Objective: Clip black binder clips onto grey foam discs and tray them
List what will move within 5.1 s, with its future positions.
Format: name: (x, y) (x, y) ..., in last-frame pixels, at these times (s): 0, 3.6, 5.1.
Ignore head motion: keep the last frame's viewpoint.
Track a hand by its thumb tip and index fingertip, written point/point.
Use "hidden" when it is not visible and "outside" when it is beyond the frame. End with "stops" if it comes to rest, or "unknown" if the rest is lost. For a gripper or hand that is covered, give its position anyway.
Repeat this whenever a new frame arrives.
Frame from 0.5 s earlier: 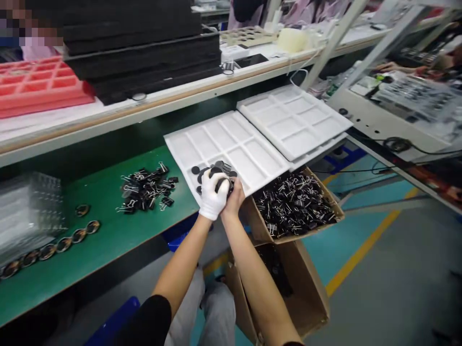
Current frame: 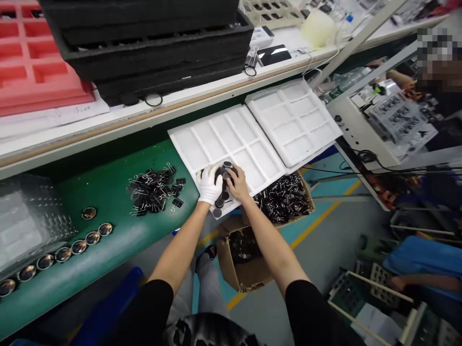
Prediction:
handful of grey foam discs: (224, 177) (212, 169) (212, 169)
left hand: (219, 176)/(219, 167) (135, 229)/(143, 214) (220, 221)/(230, 209)

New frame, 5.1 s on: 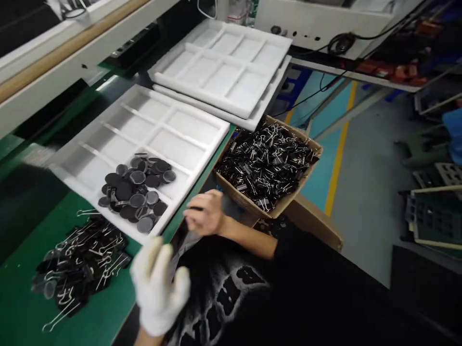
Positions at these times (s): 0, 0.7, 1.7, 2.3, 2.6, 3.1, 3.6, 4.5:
handful of black binder clips: hidden (273, 151) (271, 153) (272, 155) (281, 146) (281, 140) (282, 121) (34, 259)
left hand: (180, 257)/(168, 237) (273, 137)/(261, 141) (267, 144)/(264, 145) (268, 146)/(269, 144) (274, 135)/(275, 133) (268, 132)/(272, 131) (267, 109)/(269, 108) outside
right hand: (189, 214)/(184, 209) (271, 146)/(277, 146) (273, 149)/(274, 151) (274, 155)/(278, 152) (279, 147)/(285, 143) (276, 139)/(282, 137) (273, 120)/(282, 117) (5, 283)/(13, 268)

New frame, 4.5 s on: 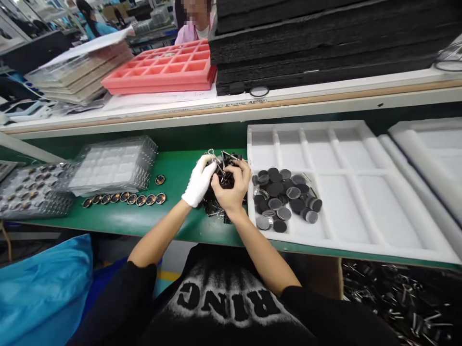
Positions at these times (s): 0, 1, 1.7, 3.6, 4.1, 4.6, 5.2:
handful of black binder clips: (224, 173) (217, 187) (216, 195) stops
black binder clip: hidden (202, 151) (218, 155) hidden hidden hidden hidden
group of round watch cases: (126, 199) (126, 199) (126, 199) (147, 194) (136, 196) (136, 202) (136, 202)
grey foam disc: hidden hidden hidden hidden hidden (272, 221) (237, 196)
round watch case: hidden hidden hidden hidden hidden (156, 177) (174, 165)
left hand: (214, 162)/(217, 160) (203, 187)/(212, 165) (220, 148)/(217, 155) (173, 194)/(177, 183) (150, 199)/(150, 188) (162, 169)/(153, 177) (177, 165)/(178, 161)
right hand: (217, 175)/(223, 171) (229, 189)/(237, 163) (234, 204)/(231, 186) (210, 241)/(201, 237) (210, 241)/(200, 238) (275, 228)/(267, 222) (242, 197)/(238, 191)

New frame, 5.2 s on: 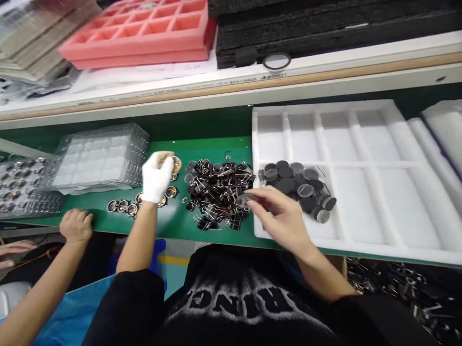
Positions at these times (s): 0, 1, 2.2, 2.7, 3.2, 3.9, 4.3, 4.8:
grey foam disc: (243, 201) (251, 213) (236, 181) (247, 191) (252, 197) (272, 188) (243, 202) (241, 208)
round watch case: (168, 161) (249, 212) (237, 182) (250, 190) (255, 196) (273, 190) (246, 202) (245, 207)
black binder clip: hidden hidden (220, 172) (233, 191) (243, 199) (267, 182) (246, 194) (240, 199)
black binder clip: hidden hidden hidden hidden hidden (237, 161) (238, 180) (231, 198)
left hand: (172, 160)/(173, 155) (245, 206)/(244, 196) (218, 171)/(217, 171) (231, 197)/(218, 205) (220, 199)/(220, 205) (238, 166)/(233, 166) (239, 177)/(238, 177) (234, 198)/(223, 201)
right hand: (250, 202)/(245, 195) (251, 214)/(248, 209) (237, 180)/(234, 173) (249, 189)/(248, 187) (251, 199)/(249, 193) (275, 177)/(271, 176) (239, 206)/(236, 198) (240, 202)/(238, 196)

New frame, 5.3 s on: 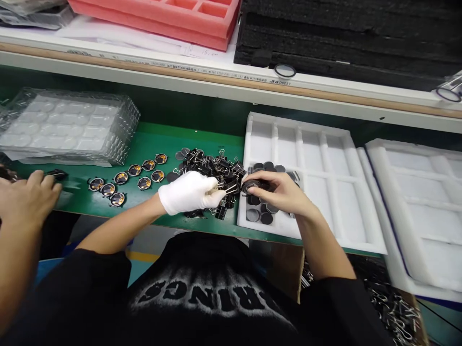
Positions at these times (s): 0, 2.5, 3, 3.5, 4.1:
grey foam disc: (250, 186) (267, 122) stops
black binder clip: (263, 185) (272, 124) stops
black binder clip: (234, 188) (261, 121) stops
grey foam disc: hidden (256, 172) (214, 188) (192, 191) (209, 188)
round watch case: hidden (157, 179) (150, 179) (150, 184) (204, 194)
right hand: (247, 188)/(242, 182) (259, 174)/(257, 167) (215, 190)/(212, 182) (190, 192)/(189, 184) (206, 188)/(214, 183)

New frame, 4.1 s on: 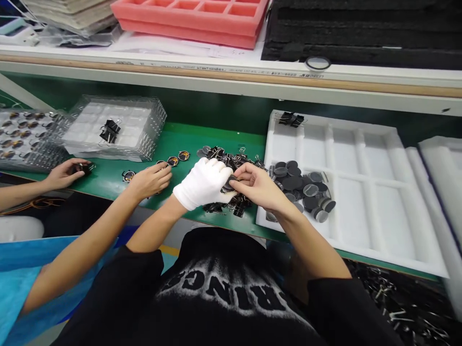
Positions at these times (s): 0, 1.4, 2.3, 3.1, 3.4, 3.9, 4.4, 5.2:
grey foam disc: (230, 183) (265, 188) (272, 191) (254, 181) (257, 189) (271, 186) (266, 182) (293, 119)
round watch case: (228, 185) (279, 190) (278, 192) (269, 181) (274, 189) (289, 184) (281, 180) hidden
black binder clip: hidden (258, 172) (262, 191) (264, 175) (267, 185) (283, 179) (274, 179) (299, 120)
black binder clip: hidden hidden hidden (245, 164) (246, 182) (254, 184) (256, 186) (288, 117)
left hand: (234, 187)/(229, 180) (249, 171)/(247, 181) (248, 184)/(241, 189) (243, 159)/(234, 172) (239, 189)/(223, 189) (239, 192)/(225, 195) (245, 194)/(225, 200) (288, 118)/(284, 114)
right hand: (228, 182)/(235, 178) (268, 186)/(263, 180) (273, 194)/(270, 181) (256, 186)/(254, 171) (256, 199)/(253, 185) (273, 186)/(270, 178) (262, 185)/(263, 175) (306, 187)/(304, 178)

